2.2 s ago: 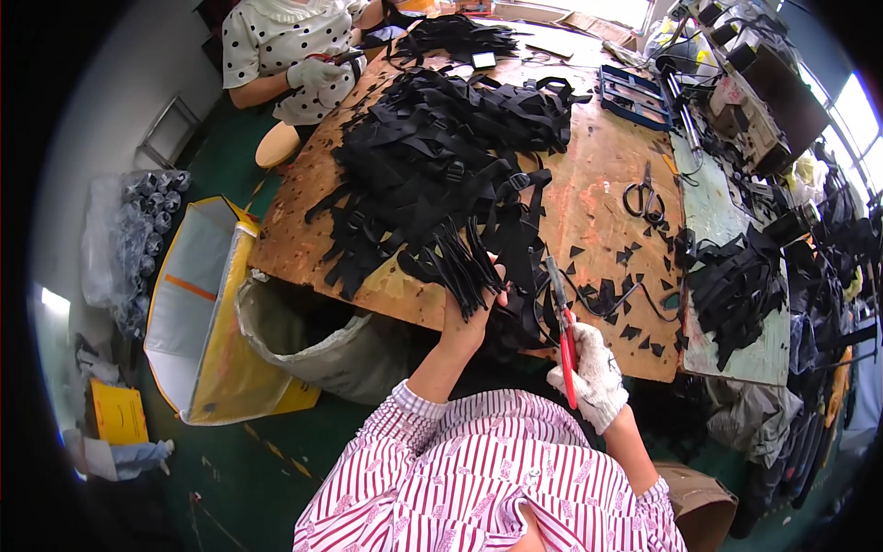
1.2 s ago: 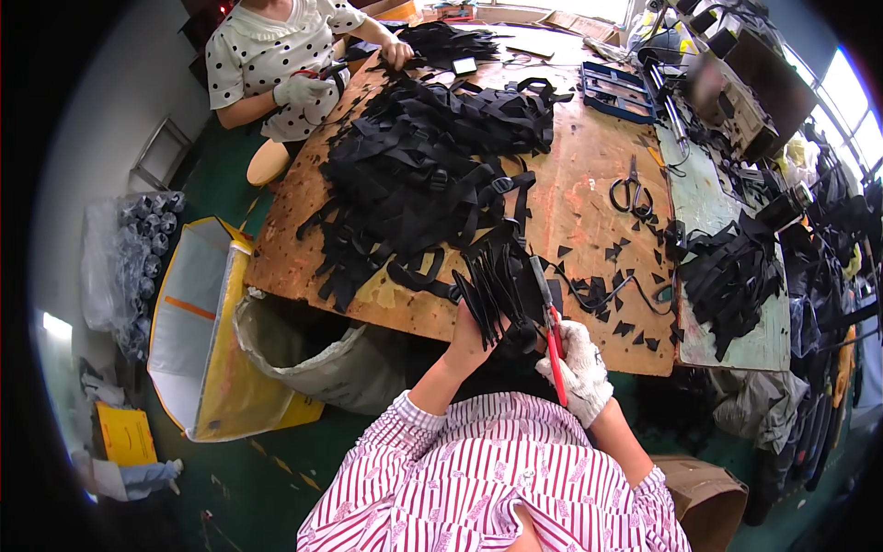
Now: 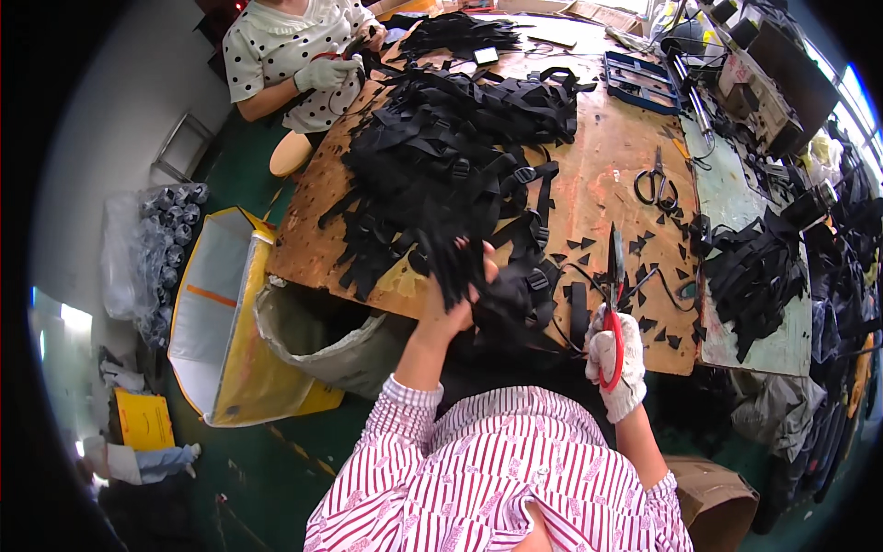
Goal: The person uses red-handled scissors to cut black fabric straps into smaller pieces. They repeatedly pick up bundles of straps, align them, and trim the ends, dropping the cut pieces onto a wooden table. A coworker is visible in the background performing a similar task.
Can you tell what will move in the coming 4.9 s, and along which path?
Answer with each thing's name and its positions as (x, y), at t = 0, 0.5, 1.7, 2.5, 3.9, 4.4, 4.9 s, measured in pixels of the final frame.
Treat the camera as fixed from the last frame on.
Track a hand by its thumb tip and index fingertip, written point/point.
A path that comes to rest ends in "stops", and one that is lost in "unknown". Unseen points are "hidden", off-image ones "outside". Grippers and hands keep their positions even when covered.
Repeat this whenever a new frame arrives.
red-handled scissors: (613, 306) (622, 308) (579, 316) (577, 311) (604, 317) (618, 288) (608, 289)
bundle of black straps: (476, 276) (443, 209) (486, 250) (516, 268) (548, 270) (570, 283) (569, 275)
left hand: (466, 262)/(475, 246) (457, 211)/(451, 202) (511, 241)/(504, 235) (543, 276)/(540, 270) (566, 286)/(562, 269) (562, 283)/(574, 279) (563, 291)/(558, 258)
right hand: (597, 334)/(599, 324) (604, 334)/(607, 327) (567, 353)/(585, 331) (560, 354)/(589, 317) (597, 326)/(596, 313) (591, 305)/(603, 276) (583, 309)/(594, 283)

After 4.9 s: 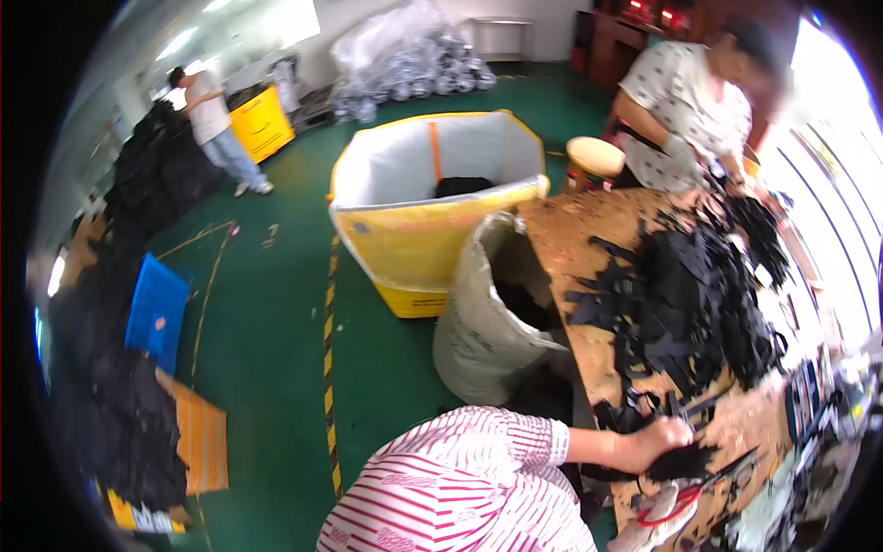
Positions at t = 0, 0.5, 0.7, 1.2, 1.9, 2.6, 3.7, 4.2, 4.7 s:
red-handled scissors: (693, 490) (685, 497) (685, 494) (689, 496) (705, 492) (711, 494) (645, 483) stops
bundle of black straps: (676, 460) (640, 394) (638, 377) (662, 378) (672, 464) (673, 438) (668, 419) (659, 419) (651, 428)
left hand: (660, 463)/(685, 445) (657, 370)/(651, 379) (650, 347)/(648, 355) (671, 365)/(675, 369) (662, 474)/(681, 456) (653, 458)/(677, 440) (656, 436)/(674, 415) (646, 429)/(662, 418) (645, 401)/(662, 410)
right hand: (674, 486)/(688, 479) (658, 498)/(669, 499) (657, 496)/(666, 498) (657, 492)/(678, 495) (673, 482)/(700, 477) (693, 476)/(699, 476) (611, 494)/(644, 488) (612, 488)/(631, 487) (622, 491)/(633, 486)

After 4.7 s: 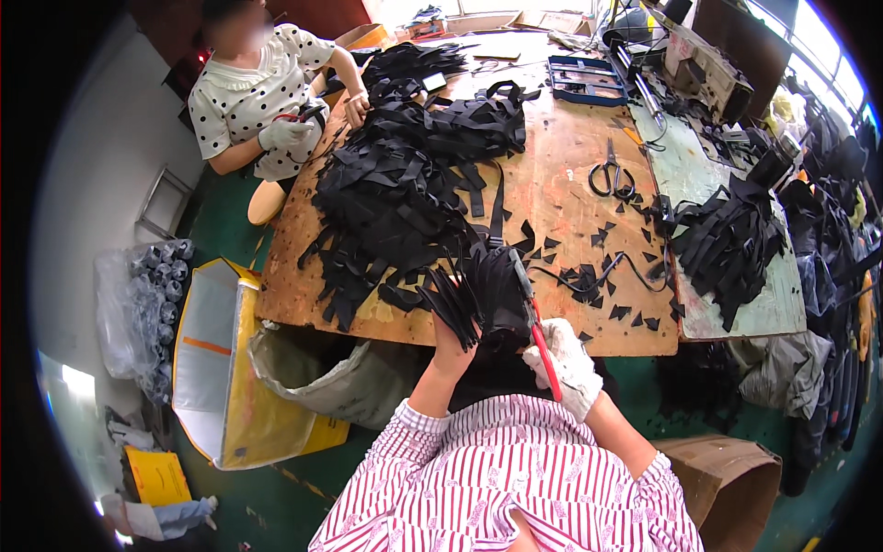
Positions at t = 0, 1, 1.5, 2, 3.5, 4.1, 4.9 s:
red-handled scissors: (534, 319) (598, 309) (623, 321) (679, 328) (750, 341) (719, 327) (629, 314)
bundle of black straps: (472, 297) (404, 219) (418, 143) (592, 105) (712, 257) (726, 243) (726, 243)
left hand: (434, 297)/(460, 277) (377, 180)/(393, 177) (375, 93)/(366, 69) (489, 61)/(504, 60) (740, 185)/(735, 181) (681, 184)/(676, 179) (430, 209)/(412, 194)
right hand: (528, 354)/(537, 334) (588, 325)/(582, 324) (610, 334)/(605, 327) (664, 340)/(658, 329) (750, 335)/(739, 344) (701, 322)/(707, 316) (608, 335)/(620, 313)

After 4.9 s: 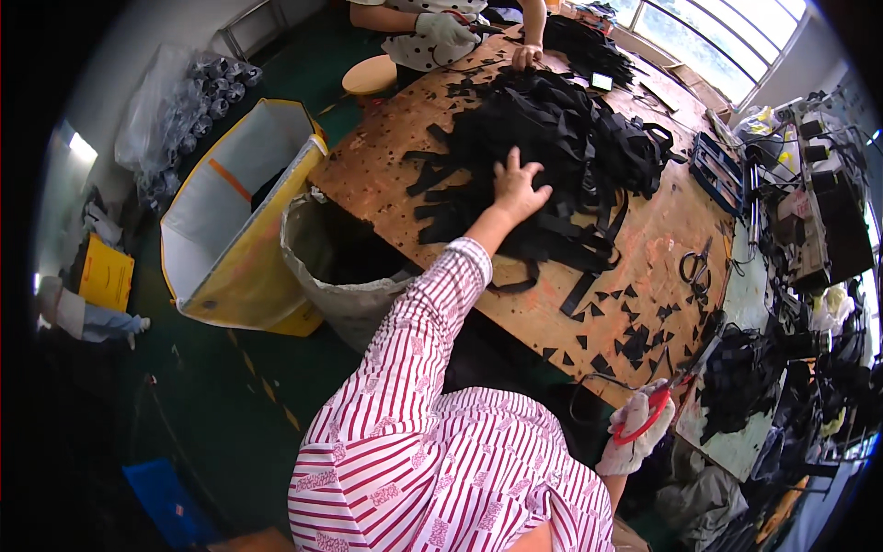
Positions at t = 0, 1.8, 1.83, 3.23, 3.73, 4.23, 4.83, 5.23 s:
red-handled scissors: (666, 389) (659, 407) (663, 405) (582, 382) (580, 382) (582, 380) (618, 377) (614, 383)
black strap with triangular tab: hidden (568, 243) (573, 248) (586, 334) (584, 336) (580, 342) (507, 273) hidden
left hand: (547, 191)/(539, 167) (580, 252)/(579, 238) (588, 259)/(587, 241) (582, 329)/(582, 335) (580, 335)/(580, 339) (577, 348)/(575, 352) (532, 223)/(534, 226) (553, 232)/(548, 224)
right hand: (643, 396)/(658, 384) (624, 413)/(645, 409) (629, 410)/(650, 406) (559, 411)/(597, 384) (557, 410)/(584, 390) (563, 406)/(581, 390) (601, 392)/(603, 390) (596, 397)/(602, 395)

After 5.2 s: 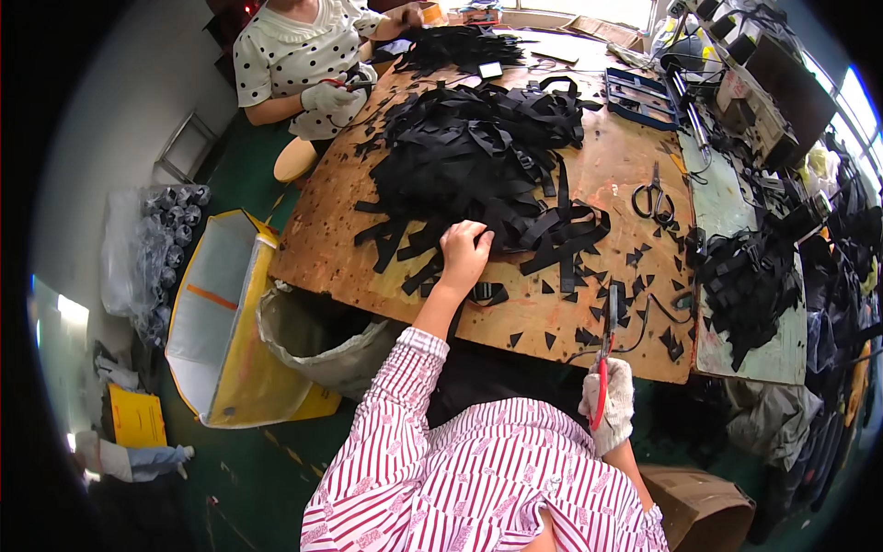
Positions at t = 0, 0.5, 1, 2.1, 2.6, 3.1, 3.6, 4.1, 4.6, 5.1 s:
red-handled scissors: (606, 353) (563, 343) (558, 349) (564, 354) (603, 340) (603, 350) (598, 352) (588, 307) (604, 297) (612, 288)
black strap with triangular tab: (483, 241) (499, 278) (527, 300) (540, 323) (520, 303) hidden hidden hidden hidden hidden
black strap with triangular tab: hidden hidden hidden hidden hidden (507, 263) (497, 248) (558, 310) stops
left hand: (489, 233)/(483, 228) (488, 270)/(496, 269) (518, 295)/(523, 283) (534, 325)/(537, 308) (516, 297)/(512, 269) (502, 256)/(502, 246) (493, 251)/(489, 241) (541, 343)/(546, 332) (555, 334)/(561, 322) (544, 321)/(553, 309)
right hand: (592, 374)/(599, 370) (549, 382)/(572, 357) (546, 385)/(570, 352) (550, 383)/(562, 372) (576, 367)/(591, 357) (573, 376)/(595, 364) (572, 380)/(594, 366) (564, 347)/(590, 304) (579, 323)/(600, 294) (580, 330)/(602, 295)

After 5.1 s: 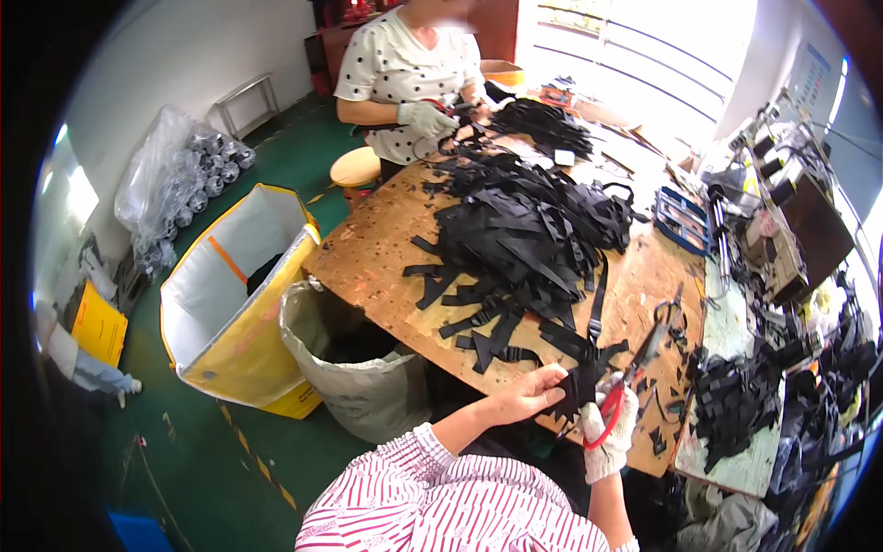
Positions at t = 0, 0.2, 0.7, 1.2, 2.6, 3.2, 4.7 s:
red-handled scissors: (625, 379) (611, 382) (582, 432) (578, 433) (598, 426) (608, 437) (619, 438)
black strap with triangular tab: (579, 384) (571, 388) (564, 377) (568, 377) (565, 391) (565, 381) (596, 371)
left hand: (563, 394)/(572, 386) (549, 391)/(556, 384) (552, 372)/(560, 365) (557, 376)/(561, 370) (551, 393)/(552, 397) (535, 329)/(539, 302) (588, 353)/(585, 348)
right hand: (590, 409)/(615, 384) (574, 410)/(598, 390) (557, 464)/(582, 442) (555, 465)/(583, 442) (577, 446)/(585, 437) (594, 449)/(597, 447) (590, 451)/(606, 444)

